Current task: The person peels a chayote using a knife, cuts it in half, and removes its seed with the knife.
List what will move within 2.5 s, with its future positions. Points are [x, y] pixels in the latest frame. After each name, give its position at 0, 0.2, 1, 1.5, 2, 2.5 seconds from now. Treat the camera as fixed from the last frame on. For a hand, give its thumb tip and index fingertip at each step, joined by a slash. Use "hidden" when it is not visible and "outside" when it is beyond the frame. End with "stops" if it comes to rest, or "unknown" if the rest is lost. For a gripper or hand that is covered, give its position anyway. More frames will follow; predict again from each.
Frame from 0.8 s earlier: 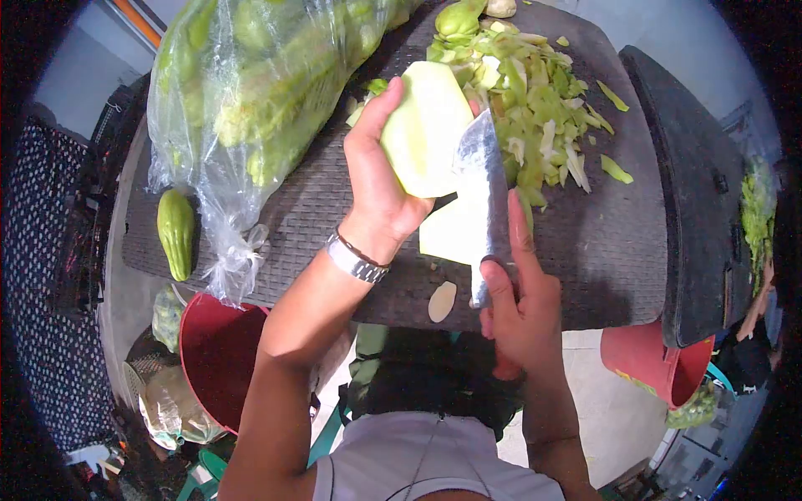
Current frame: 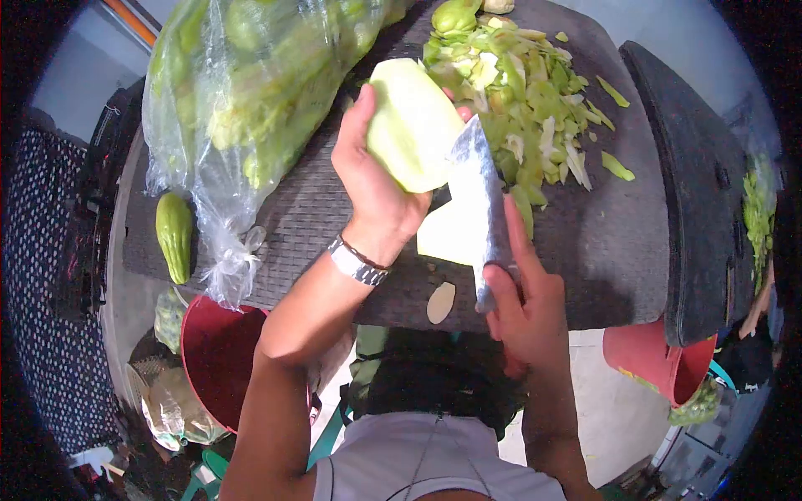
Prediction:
peeled chayote half: [414, 124] [414, 122] [429, 131] [439, 136] [400, 127] [396, 125]
kitchen knife with red handle: [490, 235] [493, 237] [482, 240] [494, 238] [456, 224] [458, 230]
left hand: [364, 87]/[422, 76] [360, 82]/[420, 71] [395, 83]/[456, 90] [413, 84]/[470, 95] [350, 85]/[404, 77] [339, 86]/[395, 70]
right hand: [490, 273]/[507, 206] [495, 278]/[512, 209] [484, 279]/[496, 212] [503, 279]/[506, 213] [499, 308]/[468, 245] [501, 311]/[469, 248]

